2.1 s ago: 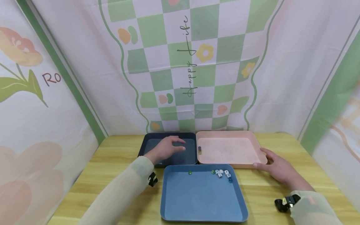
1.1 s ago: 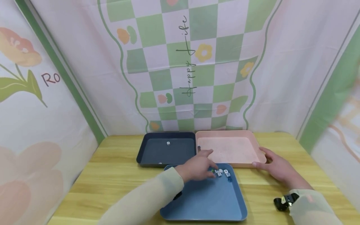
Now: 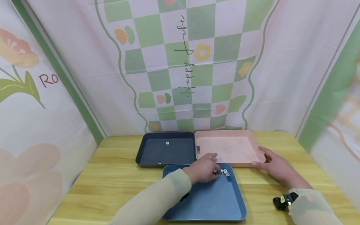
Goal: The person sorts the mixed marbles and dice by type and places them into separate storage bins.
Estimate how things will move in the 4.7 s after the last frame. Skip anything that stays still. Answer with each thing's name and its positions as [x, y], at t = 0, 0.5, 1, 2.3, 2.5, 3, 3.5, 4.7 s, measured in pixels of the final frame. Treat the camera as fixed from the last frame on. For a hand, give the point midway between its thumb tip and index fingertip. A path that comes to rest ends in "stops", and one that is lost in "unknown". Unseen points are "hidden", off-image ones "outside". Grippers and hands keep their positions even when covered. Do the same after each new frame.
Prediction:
white die: [218, 175] [218, 175] [218, 176] [191, 148] [181, 144] [164, 141] [159, 141] hidden
left hand: [226, 176] [226, 175] [225, 178] [198, 148] [188, 144] [171, 141] [166, 141] [175, 133]

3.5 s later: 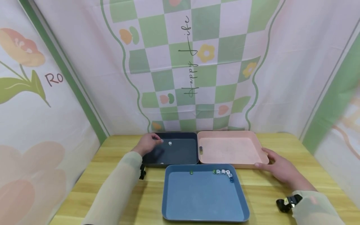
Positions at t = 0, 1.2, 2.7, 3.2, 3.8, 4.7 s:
left hand: [169, 141] [178, 133] [231, 167] [238, 177] [239, 180] [241, 181]

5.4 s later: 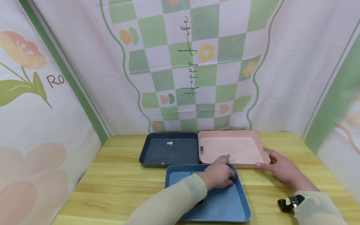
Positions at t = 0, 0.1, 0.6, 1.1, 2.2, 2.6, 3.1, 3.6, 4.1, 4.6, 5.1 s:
blue marble: [232, 179] [232, 179] [231, 179] [229, 167] [205, 149] [203, 146] [202, 156] stops
left hand: [241, 183] [241, 183] [241, 182] [237, 169] [214, 149] [211, 148] [210, 148] [211, 154] [202, 167] [199, 173] [199, 173]

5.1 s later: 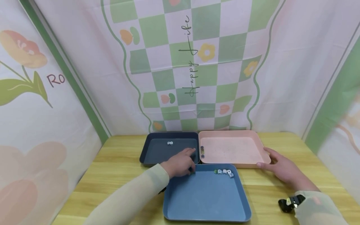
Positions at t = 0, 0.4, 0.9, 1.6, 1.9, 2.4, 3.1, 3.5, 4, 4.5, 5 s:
green marble: [192, 172] [191, 172] [191, 172] [193, 159] [182, 150] [170, 146] [177, 145] [197, 146] [203, 146] hidden hidden
left hand: [199, 173] [199, 173] [199, 174] [202, 161] [190, 151] [179, 147] [186, 145] [205, 147] [212, 147] [211, 145] [216, 152]

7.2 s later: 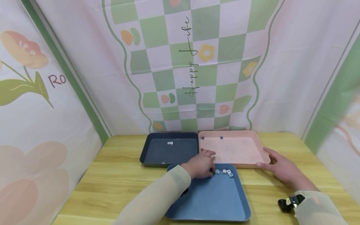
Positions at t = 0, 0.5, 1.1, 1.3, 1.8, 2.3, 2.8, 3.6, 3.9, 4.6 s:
green marble: [214, 173] [216, 167] [208, 152] [207, 150] hidden hidden hidden hidden hidden hidden
left hand: [221, 175] [224, 170] [217, 152] [216, 151] [215, 142] [213, 143] [219, 154] [224, 173] [225, 174] [224, 178]

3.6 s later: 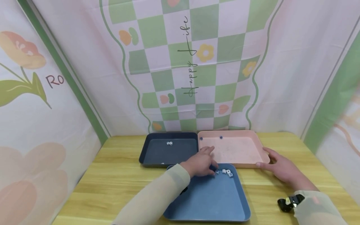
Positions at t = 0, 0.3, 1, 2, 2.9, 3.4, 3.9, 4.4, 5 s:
white die: [217, 172] [216, 174] [216, 178] [209, 167] [171, 142] [163, 146] [158, 155] stops
left hand: [224, 173] [224, 175] [224, 178] [217, 167] [179, 144] [170, 143] [175, 144] [202, 153] [229, 171]

